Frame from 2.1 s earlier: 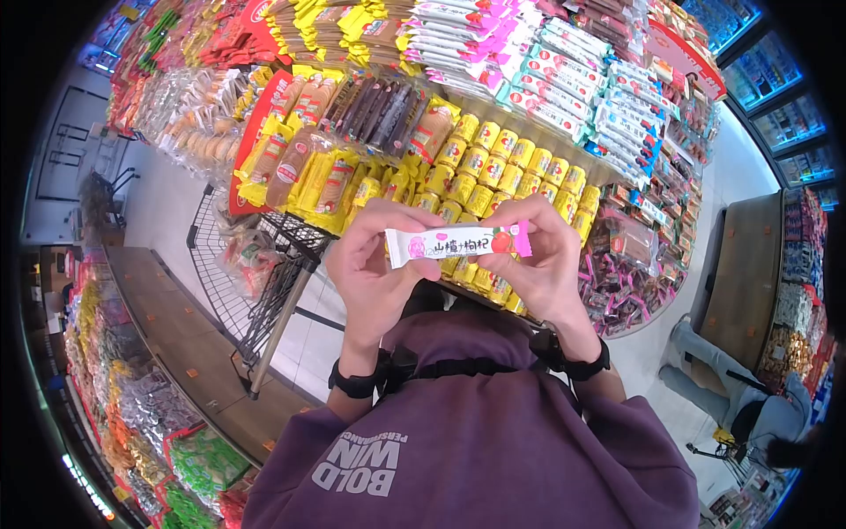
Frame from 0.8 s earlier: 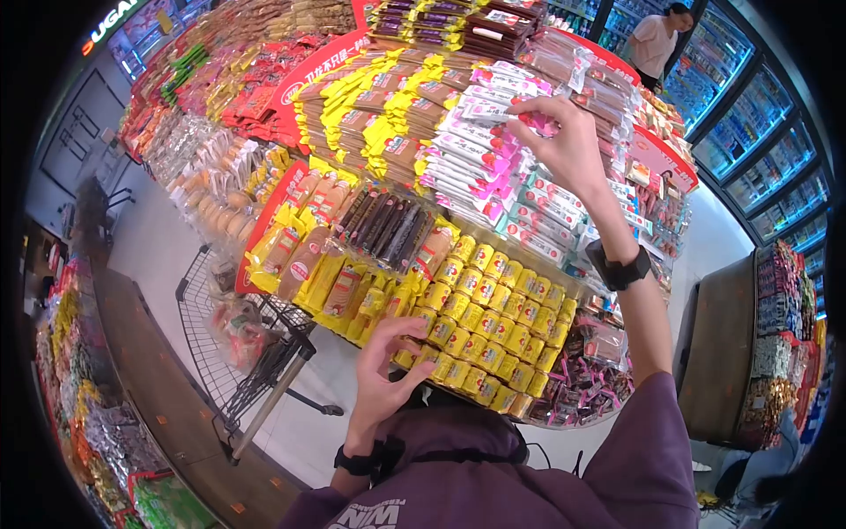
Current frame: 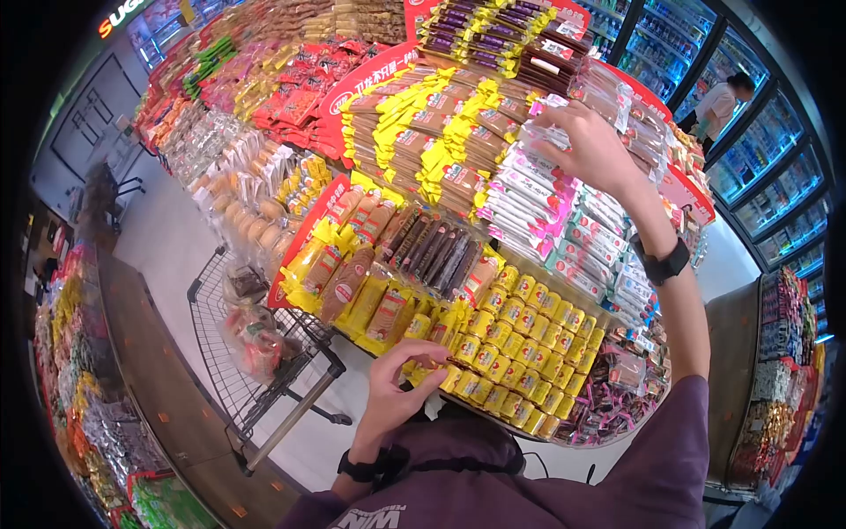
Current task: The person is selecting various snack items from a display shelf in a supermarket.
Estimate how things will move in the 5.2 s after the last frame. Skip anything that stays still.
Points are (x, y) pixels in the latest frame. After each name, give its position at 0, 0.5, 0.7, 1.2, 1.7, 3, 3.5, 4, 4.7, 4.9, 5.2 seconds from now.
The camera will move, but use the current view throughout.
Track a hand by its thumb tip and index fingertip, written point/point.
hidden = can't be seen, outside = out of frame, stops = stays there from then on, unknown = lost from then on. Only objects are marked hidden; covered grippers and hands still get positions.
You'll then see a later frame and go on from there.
brown snack pack in clear wrapper: (344, 284) (344, 284) (344, 284) (344, 284) (344, 284) (344, 284) (344, 284) (344, 291) (341, 312) (340, 302) (340, 284)
left hand: (444, 374)/(441, 351) (379, 364)/(376, 341) (368, 354)/(365, 335) (332, 353)/(329, 333) (317, 354)/(310, 334) (309, 336)/(303, 320) (309, 319)/(306, 309) (330, 321)/(320, 305) (312, 293)/(307, 278) (310, 289)/(306, 277) (294, 288)/(293, 279)
right hand: (538, 141)/(543, 126) (503, 128)/(504, 109) (503, 125)/(507, 101) (494, 110)/(504, 91) (521, 90)/(516, 83) (443, 82)/(449, 74) (383, 243)/(382, 225) (365, 299)/(345, 276) (347, 332)/(333, 317) (344, 312)/(334, 295) (351, 310)/(339, 273)

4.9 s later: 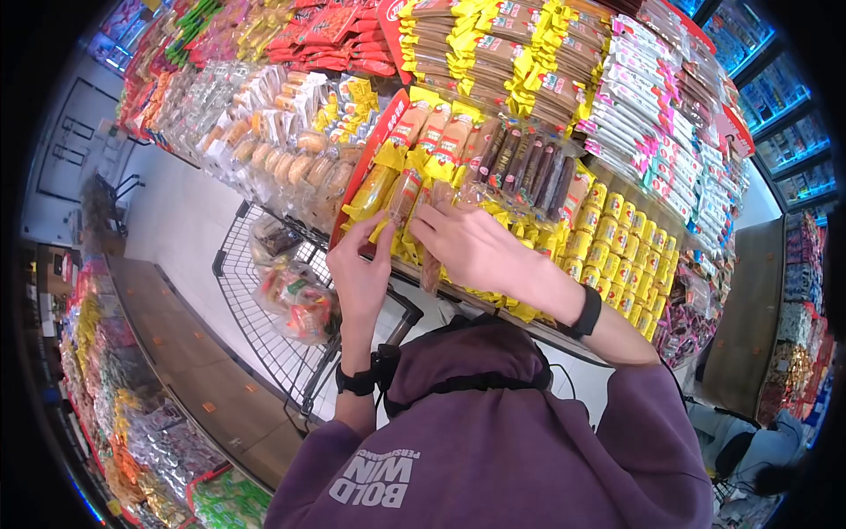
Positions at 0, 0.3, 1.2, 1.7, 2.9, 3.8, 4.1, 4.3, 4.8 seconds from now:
brown snack pack in clear wrapper: (435, 238) (426, 217) (435, 225) (417, 225) (464, 138) (453, 151) stops
long yellow pack of hawthorn slices: (402, 200) (389, 205) (399, 205) (400, 200) hidden (400, 211) (399, 209) (391, 211) (355, 278)
left hand: (388, 229)/(379, 214) (367, 230)/(362, 220) (387, 224)/(377, 213) (382, 227)/(385, 222) (463, 161)/(455, 135) (397, 231)/(374, 218) (384, 226)/(377, 220) (367, 231)/(365, 223) (300, 320)/(301, 300)
right hand: (441, 249)/(428, 230) (443, 247)/(425, 203) (434, 269)/(425, 223) (435, 258)/(416, 229) (435, 324)/(414, 307) (435, 294)/(419, 264) (433, 291)/(420, 265) (429, 287)/(417, 264) (400, 256)/(392, 276)

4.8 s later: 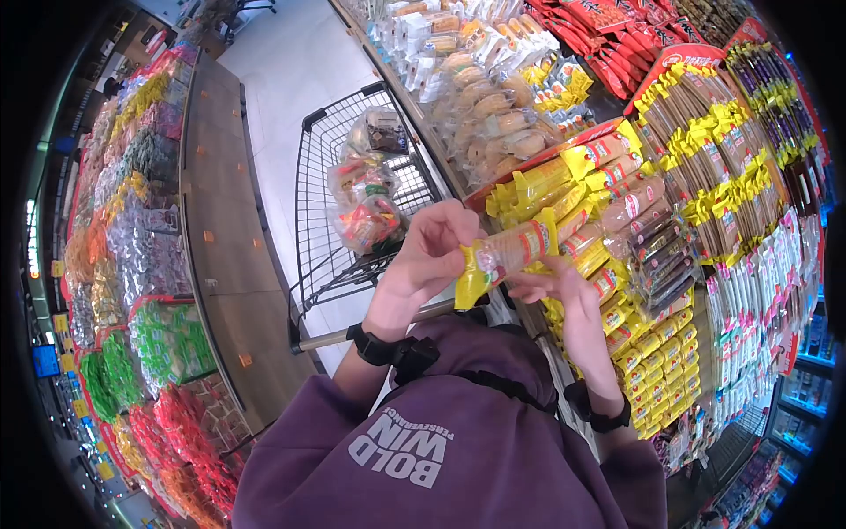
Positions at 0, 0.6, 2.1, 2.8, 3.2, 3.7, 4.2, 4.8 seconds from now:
long yellow pack of hawthorn slices: (509, 253) (473, 255) (561, 256) (572, 239) stops
black wire shopping cart: (365, 206) (365, 206) (365, 206) (365, 206) (365, 206) (365, 206) (382, 213) (381, 224)
left hand: (458, 265)/(461, 241) (449, 278)/(446, 229) (560, 285)/(564, 242) (549, 263)/(564, 229) (564, 258)/(562, 232) (559, 249)/(554, 223) (429, 312)/(419, 302) (415, 311)/(407, 308)
right hand: (559, 265)/(527, 269) (516, 278)/(523, 254) (555, 321)/(576, 275) (603, 236)/(608, 220) (613, 223)/(616, 210) (610, 231)/(616, 217) (512, 348)/(511, 340) (618, 345)/(639, 326)

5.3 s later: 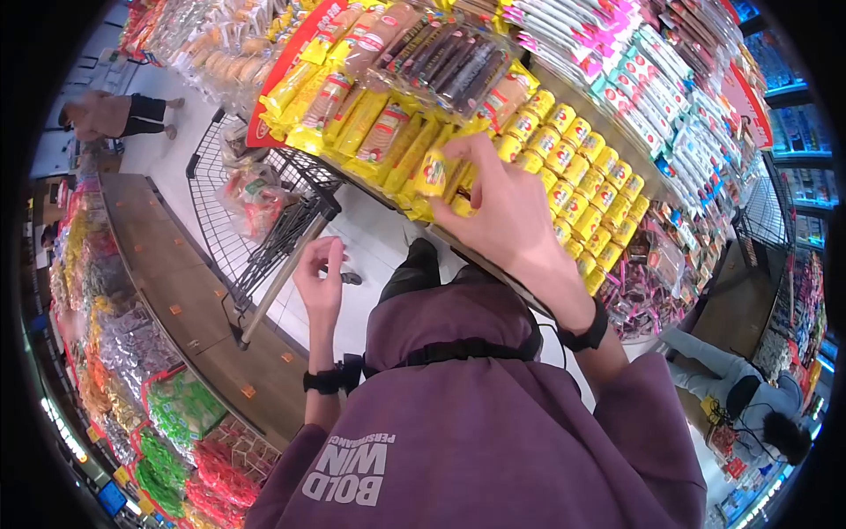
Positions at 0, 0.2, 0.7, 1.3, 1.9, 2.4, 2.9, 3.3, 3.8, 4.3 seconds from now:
small yellow hawthorn roll: (434, 173) (451, 254) (583, 291) (642, 294) (604, 305) (518, 329) (551, 315) (550, 288) (548, 291) (575, 295)
left hand: (339, 247)/(334, 236) (444, 263)/(447, 239) (596, 296)/(627, 277) (657, 322)/(686, 259) (613, 338)/(631, 267) (540, 349)/(502, 339) (569, 344)/(537, 346) (561, 326)/(555, 319) (562, 324)/(555, 328) (567, 321)/(554, 306)
right hand: (445, 202)/(458, 160) (477, 282)/(487, 252) (604, 321)/(620, 313) (644, 321)/(675, 316) (608, 338)/(639, 307) (556, 320)/(533, 306) (569, 358)/(559, 271) (601, 303)/(557, 269) (589, 316)/(586, 285) (592, 321)/(611, 325)

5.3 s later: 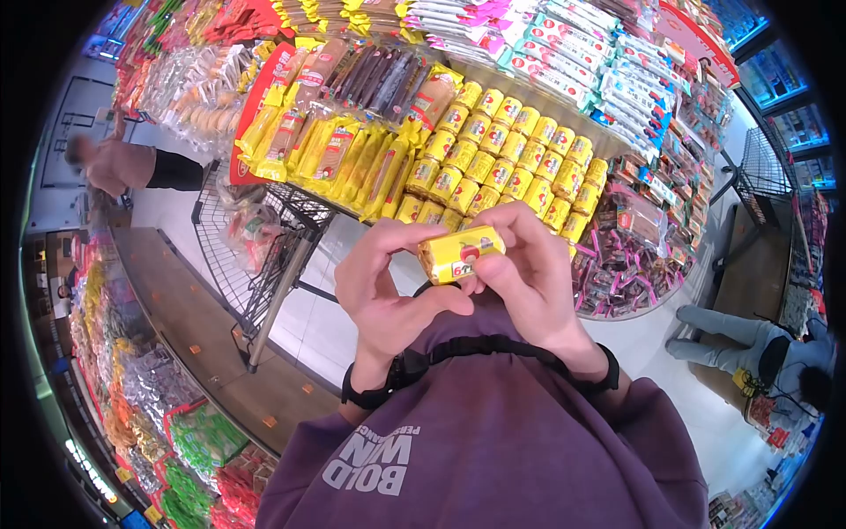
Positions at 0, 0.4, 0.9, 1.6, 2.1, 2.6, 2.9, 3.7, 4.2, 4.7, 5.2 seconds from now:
small yellow hawthorn roll: (461, 254) (461, 254) (532, 253) (532, 237) (527, 226) stops
green and white snack bar: hidden hidden hidden hidden hidden hidden hidden (655, 65) (655, 65) (654, 62) (673, 64)
left hand: (478, 294)/(427, 228) (486, 268)/(452, 234) (490, 259)/(495, 237) (496, 248)/(507, 220) (499, 248)/(507, 218) (505, 246)/(509, 218) (504, 244)/(510, 218) (512, 253)/(504, 193) (506, 240)/(497, 186) (507, 240)/(497, 185) (500, 224)/(482, 168)
right hand: (464, 259)/(470, 232) (484, 234)/(461, 246) (515, 263)/(532, 223) (512, 257)/(539, 218) (520, 248)/(534, 225) (527, 245)/(538, 236) (572, 206)/(581, 181) (555, 252)/(559, 233) (613, 188)/(616, 168) (681, 85)/(681, 69) (716, 103)/(719, 91)

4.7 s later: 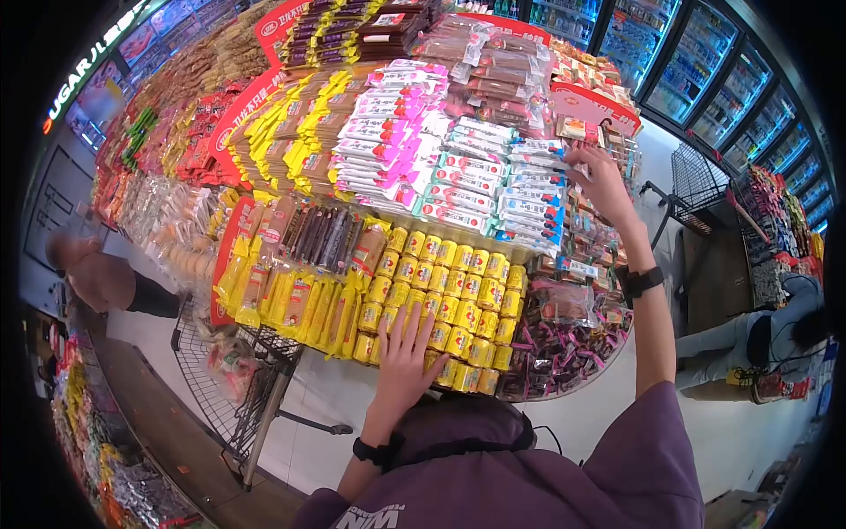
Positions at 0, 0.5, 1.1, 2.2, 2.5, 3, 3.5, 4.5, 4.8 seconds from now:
green and white snack bar: (545, 161) (541, 177) (419, 382) (467, 457) (489, 459) (525, 433) (530, 418) (551, 399) (558, 391)
black wire shopping cart: (233, 373) (233, 373) (233, 373) (237, 391) (238, 382) (238, 376) (253, 386) (331, 420) (355, 429)
left hand: (446, 356)/(428, 315) (429, 349)/(407, 310) (409, 402)/(398, 375) (306, 428)/(267, 417) (308, 425)/(283, 413) (285, 410)/(263, 396) (314, 421)/(286, 404) (420, 434)/(410, 435) (456, 441)/(447, 442)
right hand: (571, 173)/(568, 158) (585, 192)/(582, 183) (437, 356)/(436, 359) (476, 474)/(478, 467) (499, 473)/(503, 467) (533, 445)/(538, 437) (540, 431)/(546, 419) (565, 409)/(570, 396) (573, 399)/(578, 386)

